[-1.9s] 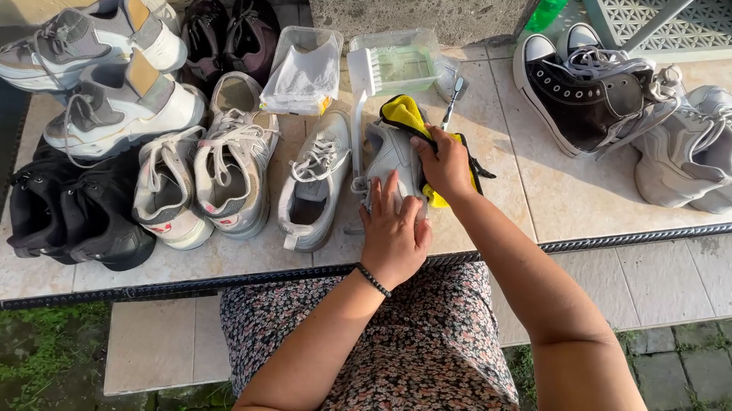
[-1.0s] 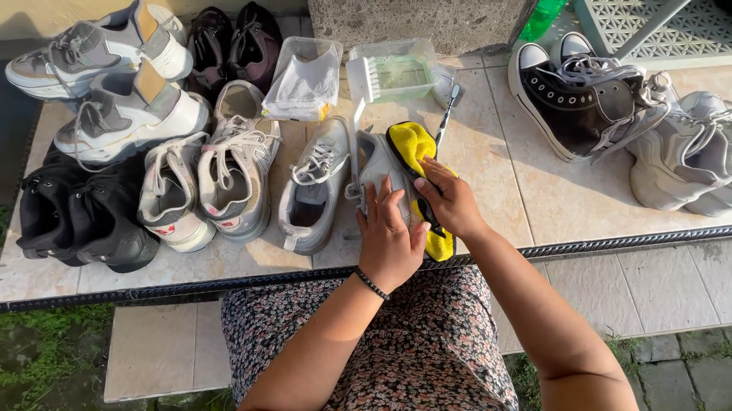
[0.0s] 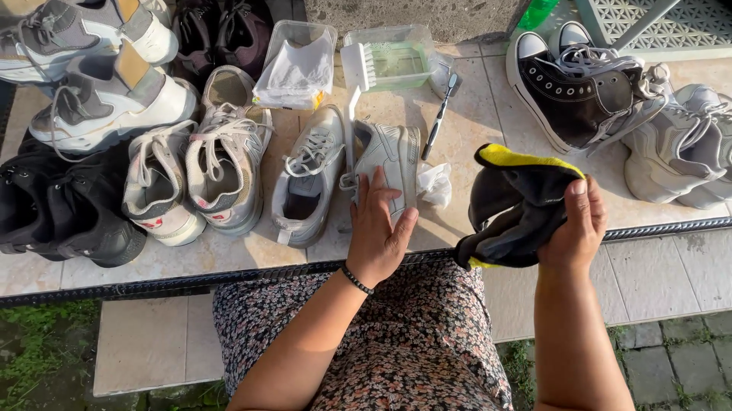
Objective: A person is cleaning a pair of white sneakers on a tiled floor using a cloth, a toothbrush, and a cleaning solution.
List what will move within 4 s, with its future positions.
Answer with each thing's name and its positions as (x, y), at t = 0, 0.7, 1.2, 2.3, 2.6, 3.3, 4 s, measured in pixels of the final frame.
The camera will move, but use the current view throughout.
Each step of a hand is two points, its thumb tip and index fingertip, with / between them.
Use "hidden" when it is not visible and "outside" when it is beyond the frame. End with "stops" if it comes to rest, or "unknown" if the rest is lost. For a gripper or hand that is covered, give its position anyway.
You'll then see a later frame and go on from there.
white low-top sneaker: (387, 169) (387, 175) (387, 176) (387, 178) (387, 176) (391, 179) (410, 170)
yellow and gray cloth: (520, 208) (508, 189) stops
black and white toothbrush: (439, 116) (439, 116) (442, 113) (457, 97) (471, 101) (460, 201) (470, 205)
left hand: (411, 212)/(401, 199) (408, 236)/(406, 196) (406, 240)/(404, 199) (411, 234)/(404, 201) (408, 233)/(403, 200) (421, 243)/(404, 189) (414, 176)/(375, 136)
right hand: (579, 186)/(570, 196) (441, 138)/(457, 129) (437, 125)/(452, 116) (448, 109)/(454, 100) (466, 103)/(466, 102) (455, 226)/(459, 191) (462, 220)/(471, 196)

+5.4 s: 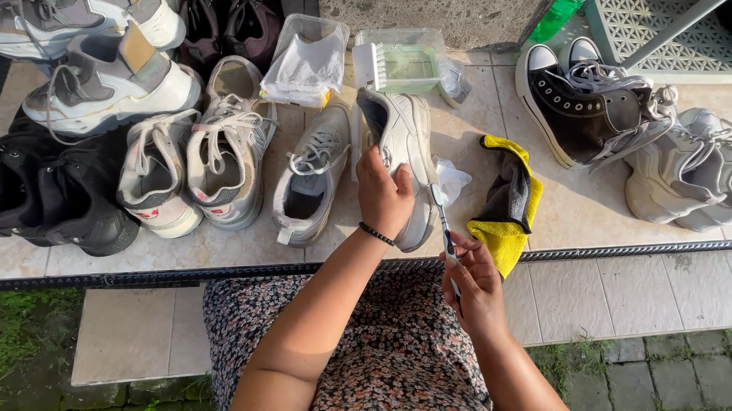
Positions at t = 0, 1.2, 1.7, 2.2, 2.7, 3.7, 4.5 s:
black and white toothbrush: (447, 242) (440, 269) (441, 261) (437, 257) (442, 246) (446, 230) (448, 250)
right hand: (451, 259)/(452, 242) (444, 293)/(446, 270) (445, 282)/(445, 259) (440, 279)/(441, 257) (443, 267)/(446, 243) (447, 249)/(449, 227) (454, 272)/(452, 248)

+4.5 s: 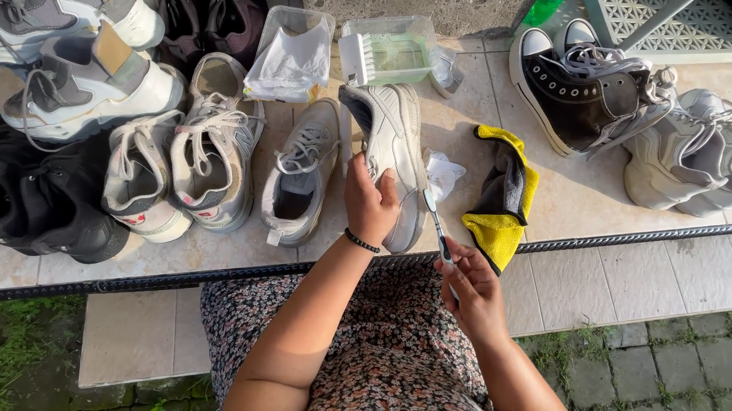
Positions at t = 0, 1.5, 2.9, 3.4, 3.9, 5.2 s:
black and white toothbrush: (443, 245) (439, 197) (438, 229) (439, 239) (438, 240) (426, 269)
left hand: (386, 172)/(366, 154) (390, 176)/(372, 160) (392, 178)/(375, 160) (395, 175)/(380, 157) (395, 173)/(378, 156) (390, 168)/(371, 146)
right hand: (449, 267)/(447, 243) (444, 217)/(443, 192) (440, 249)/(441, 225) (442, 260)/(442, 235) (438, 259)/(443, 237) (426, 290)/(428, 267)

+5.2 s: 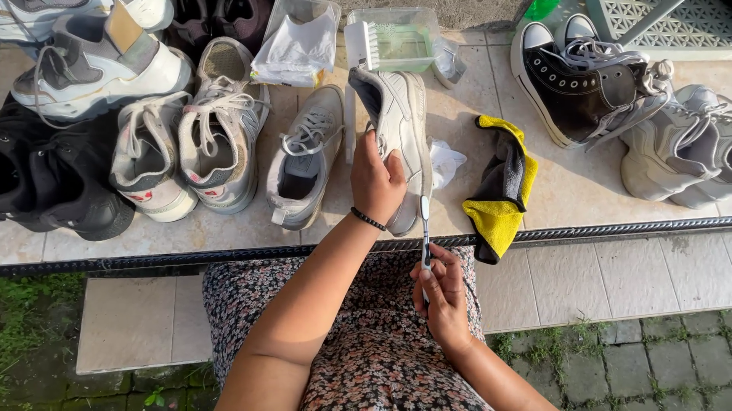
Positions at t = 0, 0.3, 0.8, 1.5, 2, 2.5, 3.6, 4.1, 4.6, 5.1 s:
black and white toothbrush: (426, 252) (429, 229) (431, 222) (447, 206) (435, 202) (429, 206) (433, 227) (440, 208) (434, 212) (426, 224)
left hand: (391, 154)/(374, 131) (392, 150)/(376, 131) (394, 150)/(376, 130) (388, 147)/(376, 107) (389, 151)/(401, 138) stops
right hand: (425, 272)/(428, 250) (430, 248)/(433, 224) (433, 242)/(438, 217) (450, 222)/(451, 191) (438, 216)/(436, 191) (432, 221)/(430, 196) (435, 247)/(435, 221) (445, 227)/(445, 200) (439, 230)/(436, 206) (431, 241)/(427, 218)

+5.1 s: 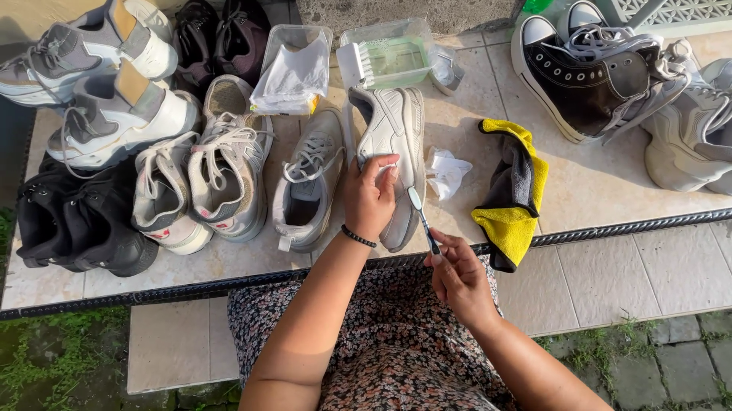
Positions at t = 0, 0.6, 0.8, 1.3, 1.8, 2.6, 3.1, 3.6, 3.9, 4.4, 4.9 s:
black and white toothbrush: (431, 240) (440, 220) (435, 260) (437, 239) (437, 232) (448, 248) (439, 212) (446, 210) (441, 260) (444, 236) (441, 233)
right hand: (437, 257)/(432, 234) (444, 237)/(442, 212) (442, 279)/(435, 253) (443, 258)/(437, 232) (442, 249)/(439, 223) (454, 263)/(450, 239) (444, 229)/(441, 205) (450, 226)/(448, 200) (448, 281)/(444, 254) (450, 253)/(445, 227) (446, 250)/(441, 224)

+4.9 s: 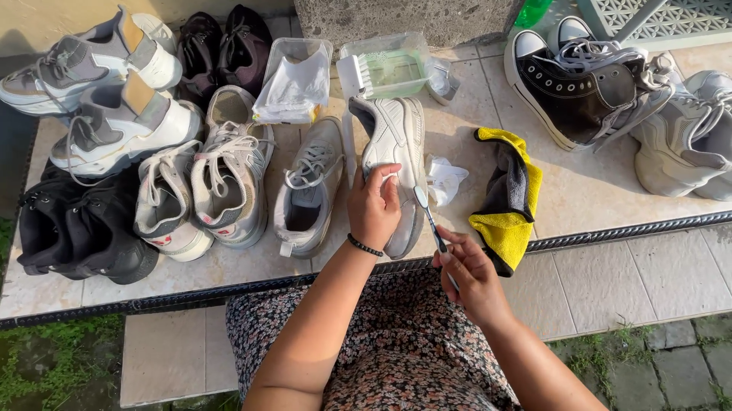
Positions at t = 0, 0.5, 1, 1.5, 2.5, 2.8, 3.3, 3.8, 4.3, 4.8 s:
white low-top sneaker: (393, 171) (399, 170) (397, 170) (399, 180) (344, 153) (359, 162) (382, 156) (393, 156) (400, 164) (394, 179)
black and white toothbrush: (439, 239) (436, 256) (434, 269) (455, 233) (420, 235) (443, 201) (449, 182) (457, 175) (458, 169) (460, 187)
left hand: (391, 178)/(396, 168) (392, 179)/(400, 166) (392, 178)/(398, 165) (397, 171)/(396, 157) (350, 165)/(347, 147) (363, 172)/(354, 153) (392, 174)/(386, 157) (443, 242)/(427, 163) (415, 237)/(452, 180) (444, 235)/(451, 189)
right hand: (445, 255)/(439, 229) (440, 273)/(436, 248) (439, 288)/(434, 262) (460, 253)/(455, 230) (426, 250)/(422, 228) (414, 229)/(423, 205) (445, 221)/(428, 196) (452, 207)/(437, 211) (472, 223)/(450, 220) (469, 244)/(436, 226)

